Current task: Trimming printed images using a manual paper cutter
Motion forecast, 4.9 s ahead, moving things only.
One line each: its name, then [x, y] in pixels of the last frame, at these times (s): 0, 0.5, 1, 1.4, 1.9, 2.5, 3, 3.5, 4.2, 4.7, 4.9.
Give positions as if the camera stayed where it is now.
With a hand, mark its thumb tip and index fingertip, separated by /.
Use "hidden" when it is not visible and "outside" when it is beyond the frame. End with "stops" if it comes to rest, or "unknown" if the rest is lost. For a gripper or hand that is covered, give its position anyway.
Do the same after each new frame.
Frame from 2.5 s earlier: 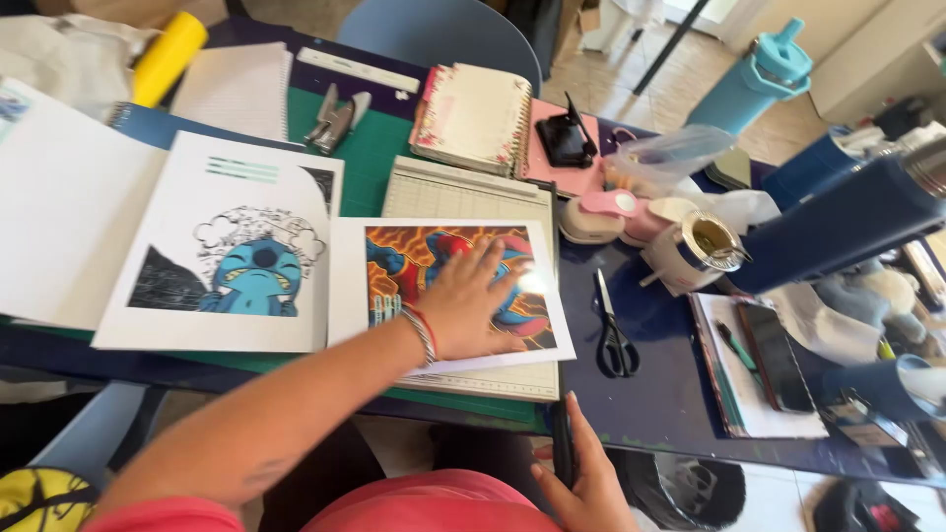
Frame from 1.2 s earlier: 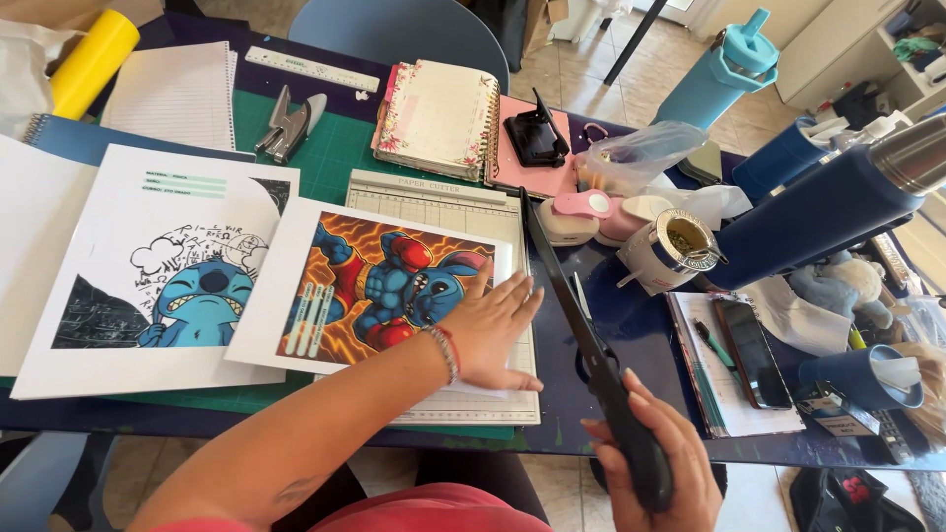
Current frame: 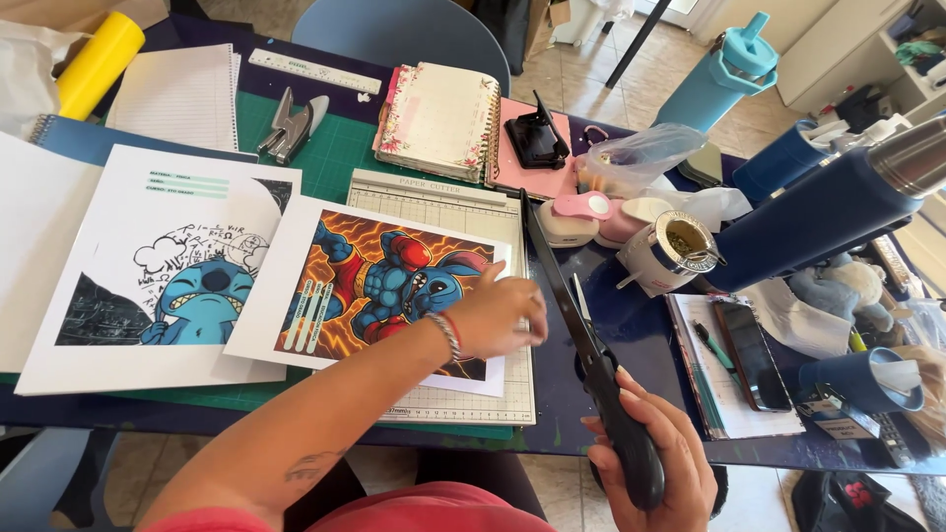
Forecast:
colorful boxer Stitch print: [377, 291] [377, 291] [377, 291] [377, 291] [377, 291] [416, 288] [425, 286] [427, 281] [438, 277] [422, 284] [422, 284]
paper cutter's black blade arm: [591, 355] [614, 334] [606, 317] [608, 304] [624, 302] [615, 329] [587, 347] [580, 355] hidden hidden hidden
left hand: [540, 341]/[541, 346] [523, 245]/[529, 246] [530, 185]/[551, 221] [499, 456]/[541, 390] [507, 463]/[530, 371] [507, 352]/[513, 260] [520, 346]/[525, 255] [525, 343]/[527, 251] [524, 323]/[519, 251] [96, 316]/[21, 278] outside
right hand: [596, 449]/[622, 402] [643, 399]/[673, 340] [644, 352]/[677, 305] [644, 330]/[678, 286] [655, 334]/[678, 295] [633, 389]/[659, 349] [611, 432]/[628, 403] [605, 442]/[620, 414] unknown

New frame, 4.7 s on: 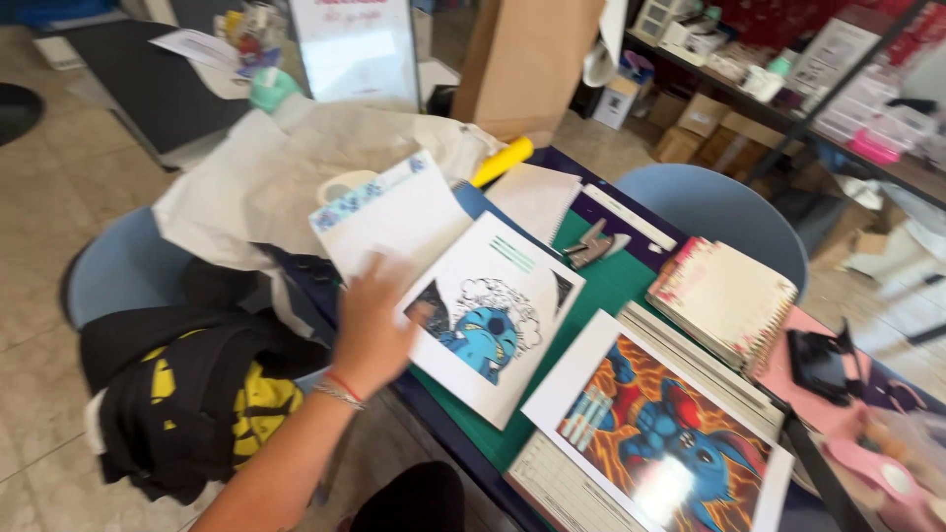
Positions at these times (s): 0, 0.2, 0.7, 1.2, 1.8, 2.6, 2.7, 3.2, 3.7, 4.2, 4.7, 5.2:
white sheet with blue patterned header: [390, 225] [390, 225] [363, 182] [620, 405] [649, 452] [659, 451] [659, 451] [655, 443] [656, 448] [657, 446] [657, 451] [661, 456]
left hand: [426, 311]/[413, 268] [349, 273]/[291, 245] [344, 235]/[335, 221] [580, 354]/[586, 317] [617, 383]/[628, 358] [575, 416]/[571, 359] [573, 422]/[571, 364] [562, 439]/[572, 373] [557, 428]/[569, 380] [555, 439]/[571, 380] [554, 442]/[573, 383] [577, 467]/[598, 434]

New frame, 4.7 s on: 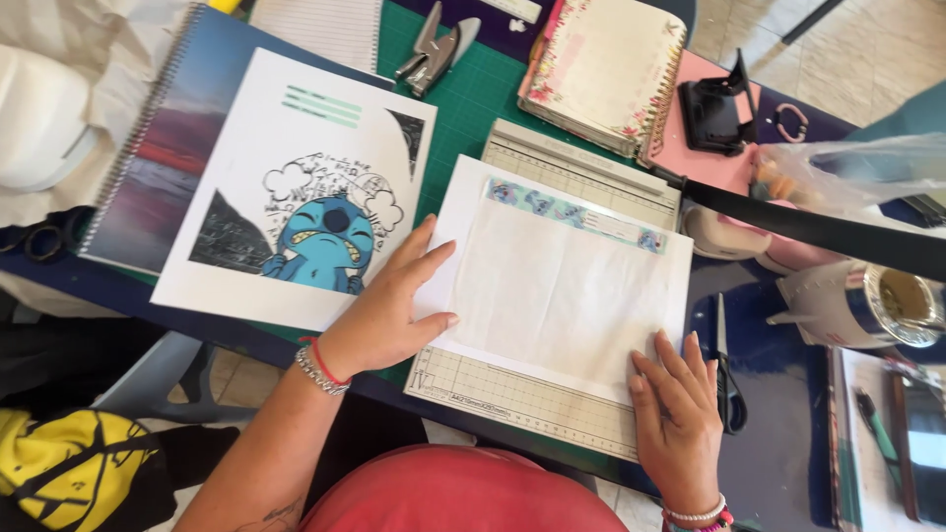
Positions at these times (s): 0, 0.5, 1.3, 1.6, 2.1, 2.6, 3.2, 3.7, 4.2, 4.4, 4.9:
colorful boxer Stitch print: [559, 281] [579, 279] [582, 277] [580, 277] [579, 280] [574, 280] [578, 285] [604, 293] [594, 295] stops
left hand: [452, 317]/[453, 244] [479, 340]/[493, 295] [473, 346]/[487, 300] [475, 347]/[488, 302] [470, 330]/[490, 296] [464, 323]/[447, 245] [460, 335]/[479, 307] stops
right hand: [639, 384]/[636, 359] [622, 423]/[635, 376] [614, 416]/[634, 385] [614, 416]/[634, 383] [620, 413]/[637, 384] [621, 412]/[638, 380] [620, 420]/[631, 388] [653, 421]/[673, 393] [660, 419]/[662, 390] stops

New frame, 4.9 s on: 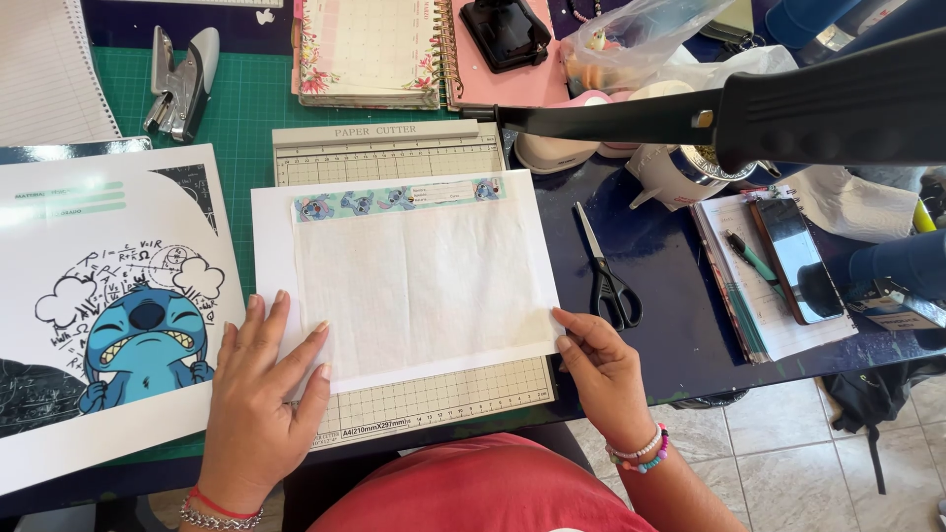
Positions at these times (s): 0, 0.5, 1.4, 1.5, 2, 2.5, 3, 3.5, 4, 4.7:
right hand: [563, 342]/[555, 314] [561, 343]/[554, 314] [548, 344]/[553, 313] [550, 342]/[554, 314] [534, 374]/[523, 333] [526, 365]/[524, 329] [524, 365]/[525, 330] [522, 367]/[523, 331] stops

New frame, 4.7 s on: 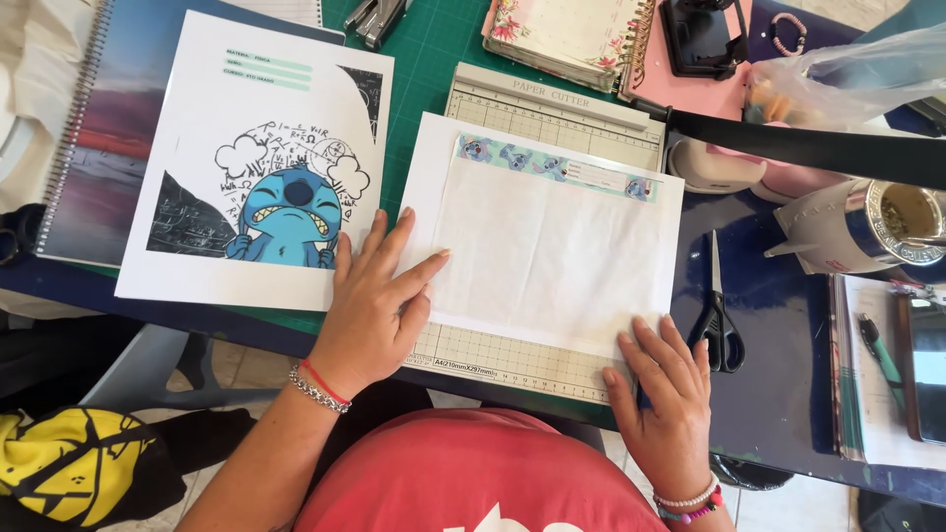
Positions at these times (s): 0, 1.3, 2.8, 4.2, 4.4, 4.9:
colorful boxer Stitch print: [542, 236] [545, 239] [538, 245] [524, 243] [505, 232] [518, 261]
white sheet with blue patterned header: [547, 238] [547, 237] [547, 242] [530, 242] [515, 230] [478, 215]
left hand: [422, 289]/[447, 255] [424, 291]/[454, 255] [561, 305]/[585, 254] [625, 302]/[620, 216] [593, 284]/[598, 205] [557, 259]/[567, 193]
right hand: [611, 369]/[619, 339] [611, 371]/[623, 341] [608, 367]/[622, 333] [606, 376]/[638, 334] [608, 374]/[632, 330] [652, 348]/[663, 337]

